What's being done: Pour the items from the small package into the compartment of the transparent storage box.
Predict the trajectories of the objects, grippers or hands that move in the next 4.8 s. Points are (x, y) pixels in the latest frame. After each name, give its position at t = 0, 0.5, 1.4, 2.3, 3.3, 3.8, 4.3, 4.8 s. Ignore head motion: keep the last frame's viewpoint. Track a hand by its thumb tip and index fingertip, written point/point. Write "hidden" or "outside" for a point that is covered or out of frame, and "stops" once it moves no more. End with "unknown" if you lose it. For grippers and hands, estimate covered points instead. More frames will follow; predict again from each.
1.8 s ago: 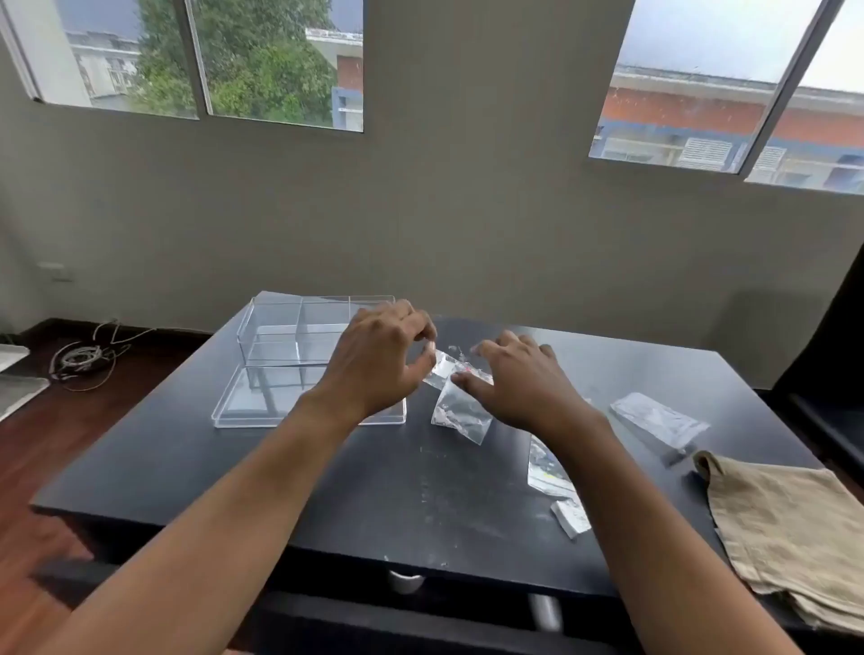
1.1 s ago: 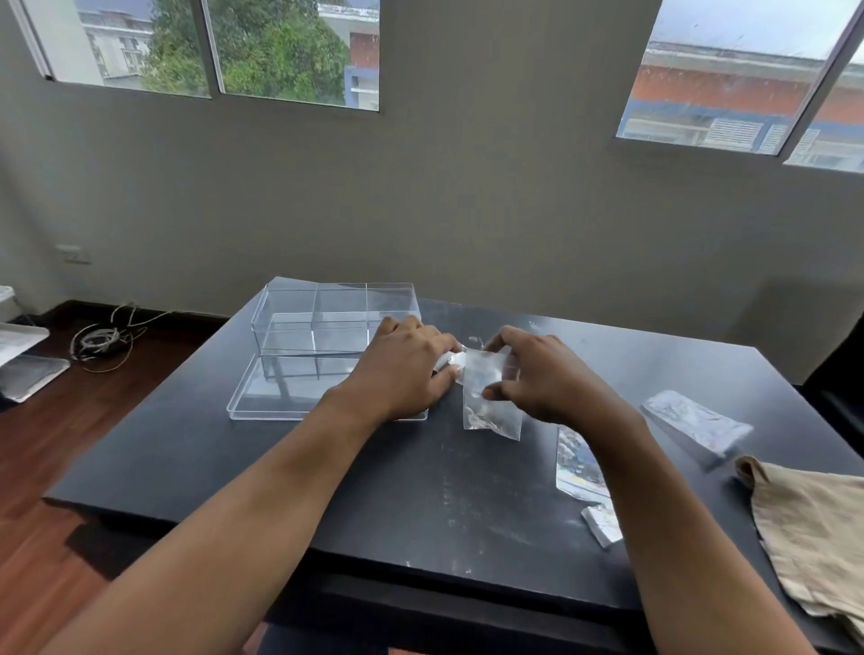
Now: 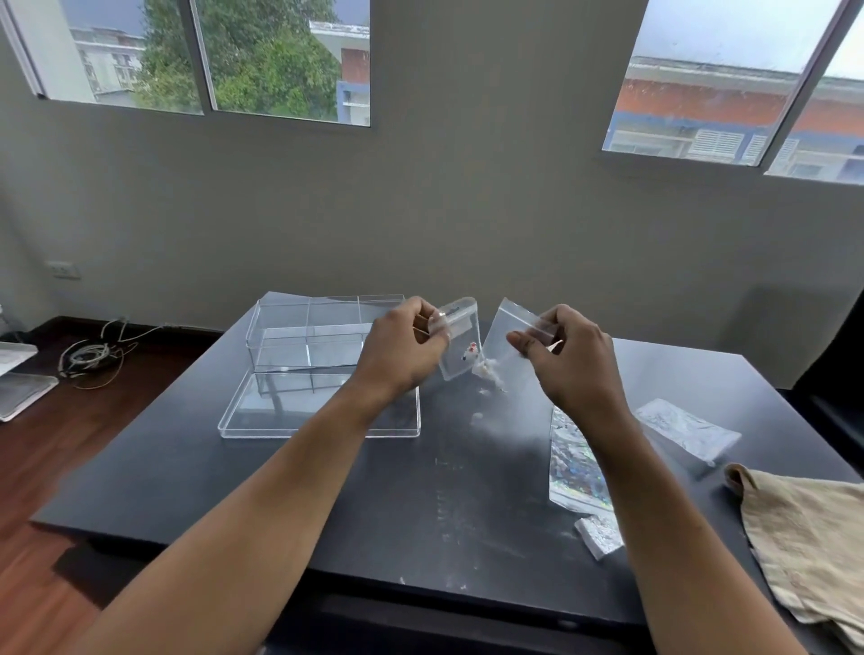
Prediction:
clear zip bag with small pale items: (510, 343) (454, 338) (378, 321) hidden (385, 333) stops
small rounded zip pouch with colored beads: (459, 338) (383, 313) (326, 313) (335, 344) stops
clear zip bag of mixed beads: (574, 456) (574, 456) hidden hidden (583, 453) (592, 427) (584, 377) (602, 390)
rounded clear pouch of white beads: (687, 429) (687, 429) (687, 429) (687, 429) (687, 429) (687, 429) (657, 418) (656, 366)
left hand: (446, 331)/(438, 330) (372, 293)/(365, 289) (332, 303)/(312, 267) (328, 309)/(327, 325) (506, 368)/(504, 349) (561, 372)/(536, 383) (554, 377)/(544, 373) (549, 380)/(551, 341)
right hand: (514, 333)/(538, 341) (469, 329)/(474, 324) (387, 321)/(388, 290) (352, 354)/(375, 351) (553, 419)/(570, 387) (581, 384)/(589, 370) (644, 398)/(690, 398) (680, 349)/(683, 368)

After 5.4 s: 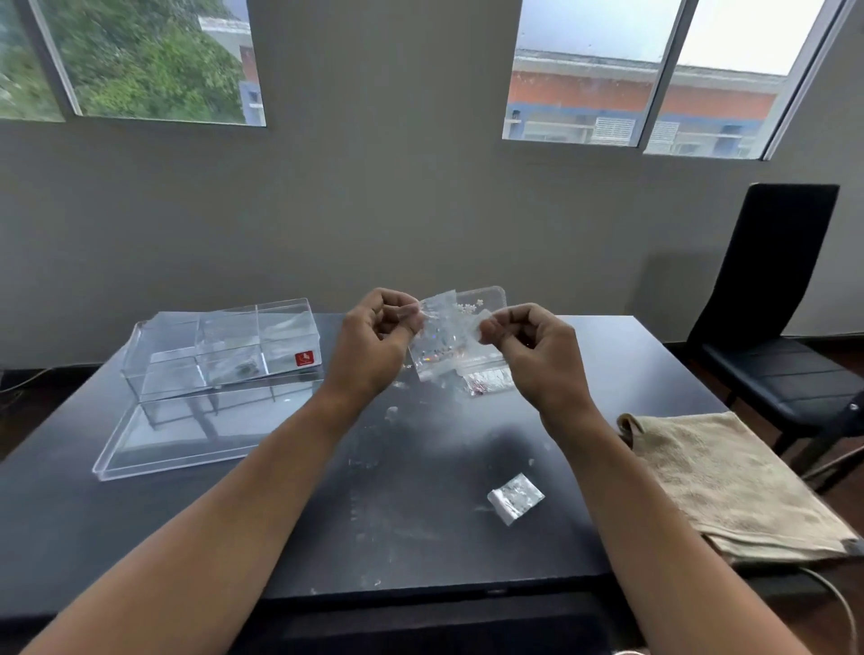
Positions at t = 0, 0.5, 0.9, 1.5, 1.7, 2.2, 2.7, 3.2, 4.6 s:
clear zip bag of mixed beads: (437, 335) (272, 277) (161, 301) (152, 325) (142, 329) (148, 340) (173, 346) hidden (159, 361)
rounded clear pouch of white beads: (479, 321) (410, 280) (280, 285) (232, 326) (232, 323) (226, 332) (222, 343) (228, 358) (227, 348)
left hand: (421, 315)/(414, 311) (241, 284)/(239, 239) (137, 295)/(136, 286) (152, 344)/(132, 344) (150, 341)/(109, 324) (129, 335)/(140, 328) (145, 341)/(150, 349) (156, 342)/(164, 365) (470, 370)/(467, 349)
right hand: (484, 329)/(490, 328) (413, 276)/(425, 292) (290, 298)/(293, 297) (216, 350)/(254, 317) (212, 343)/(233, 288) (218, 302)/(215, 304) (205, 344)/(245, 361) (197, 376)/(217, 347) (524, 521)/(498, 473)

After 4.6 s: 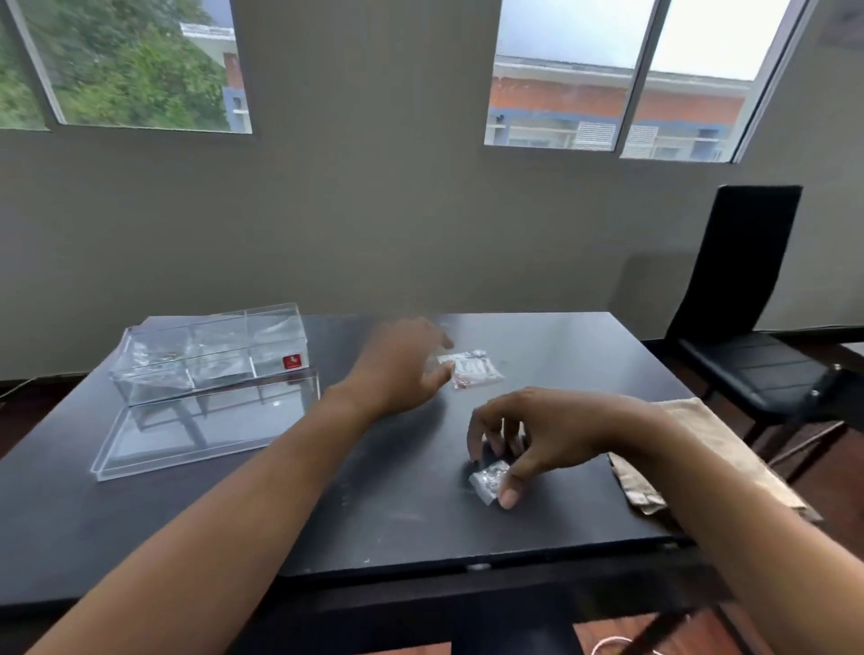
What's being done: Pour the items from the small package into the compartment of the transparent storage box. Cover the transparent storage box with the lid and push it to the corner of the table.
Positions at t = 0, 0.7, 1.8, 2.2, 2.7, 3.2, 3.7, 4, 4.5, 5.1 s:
small clear bag of reddish beads: (470, 369) (440, 346) hidden hidden hidden hidden hidden hidden hidden hidden
tiny silvery packet: (490, 481) (455, 398) (275, 317) hidden hidden hidden hidden hidden hidden hidden
transparent box lid: (208, 428) (208, 428) (208, 428) (208, 428) (225, 419) (212, 424) (208, 401) (175, 295) (200, 316) (207, 323)
left hand: (453, 364)/(450, 345) (451, 353)/(438, 342) (215, 336)/(220, 352) (219, 338)/(230, 340) (199, 378)/(197, 356) (186, 451)/(169, 459) (154, 425)/(122, 421) (98, 318)/(56, 298) (123, 289)/(67, 268) (114, 325)/(91, 303)
right hand: (503, 501)/(479, 458) (456, 413)/(470, 406) (283, 310)/(287, 312) (279, 332)/(302, 349) (299, 439)/(313, 423) (294, 444)/(303, 427) (287, 360)/(298, 372) (299, 277)/(291, 273) (278, 350)/(296, 290) (279, 343)/(293, 302)

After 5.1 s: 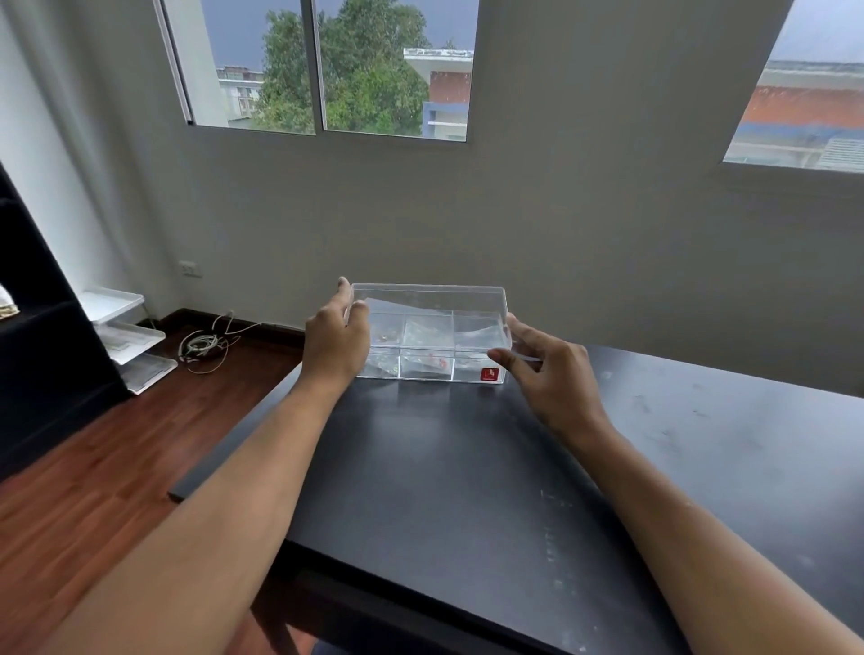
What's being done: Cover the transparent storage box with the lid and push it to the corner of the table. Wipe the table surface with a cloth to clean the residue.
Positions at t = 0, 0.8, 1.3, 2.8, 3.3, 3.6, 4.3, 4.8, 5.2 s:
left hand: (357, 304)/(342, 280) (378, 317)/(363, 295) (376, 306)/(376, 293) (372, 331)/(352, 310) (445, 397)/(456, 375) (496, 434)/(503, 402) (505, 435)/(502, 392) (504, 436)/(499, 394) (507, 440)/(499, 406)
right hand: (491, 354)/(510, 313) (496, 359)/(513, 329) (499, 353)/(512, 330) (491, 358)/(498, 337) (605, 394)/(612, 383) (683, 427)/(685, 413) (730, 477)/(747, 445) (725, 479)/(740, 466) (733, 481)/(750, 476)

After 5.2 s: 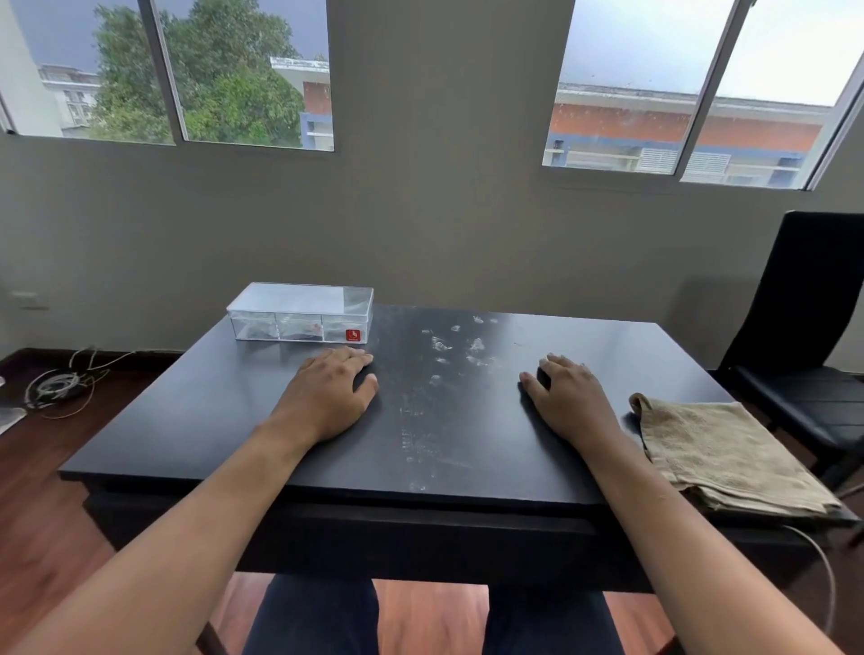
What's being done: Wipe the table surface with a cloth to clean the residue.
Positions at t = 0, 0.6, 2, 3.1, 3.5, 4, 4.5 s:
beige cloth: (729, 455) (751, 460) (473, 398) (493, 381) (462, 400) (440, 365) (467, 337)
left hand: (372, 377)/(369, 359) (415, 382)/(413, 361) (392, 387)/(389, 374) (386, 389)/(381, 367) (385, 386)/(381, 363) (384, 386)/(380, 360) (375, 387)/(382, 366)
right hand: (528, 377)/(543, 375) (674, 411)/(677, 396) (444, 396)/(439, 365) (469, 377)/(464, 349) (445, 406)/(433, 367) (421, 369)/(416, 339) (438, 335)/(442, 316)

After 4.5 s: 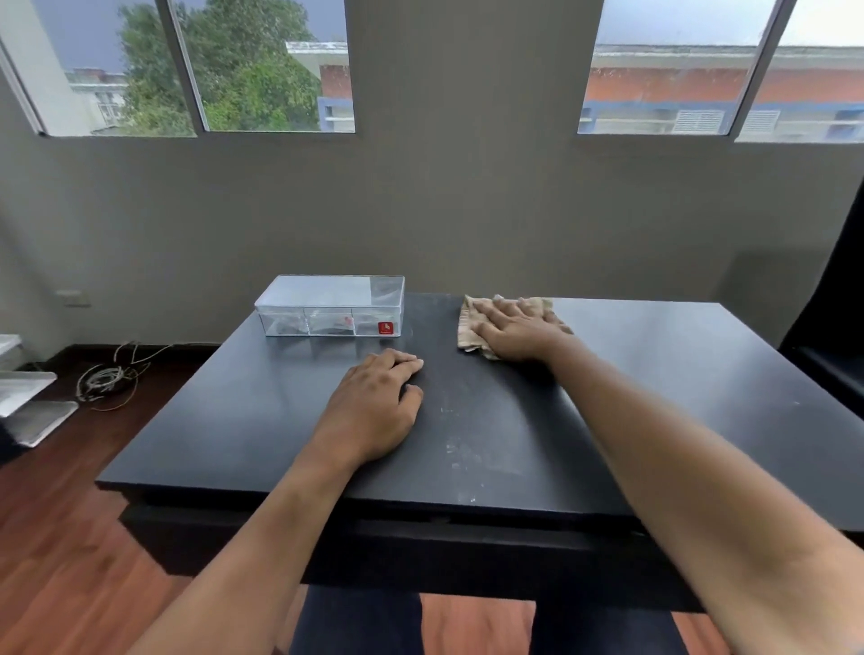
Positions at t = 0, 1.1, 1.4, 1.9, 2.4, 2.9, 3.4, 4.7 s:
beige cloth: (510, 327) (542, 396) (538, 445) (468, 430) (458, 426) (495, 434) (562, 409) (556, 390)
left hand: (414, 384)/(419, 361) (394, 388)/(404, 368) (379, 390)/(388, 369) (315, 395)/(326, 375) (321, 394)/(329, 375) (361, 402)/(369, 376) (338, 414)/(347, 387) (378, 399)/(390, 368)
right hand: (477, 325)/(479, 303) (489, 384)/(505, 346) (495, 444)/(483, 387) (422, 431)/(419, 376) (413, 427)/(411, 375) (450, 435)/(446, 386) (515, 387)/(535, 361) (518, 387)/(517, 349)

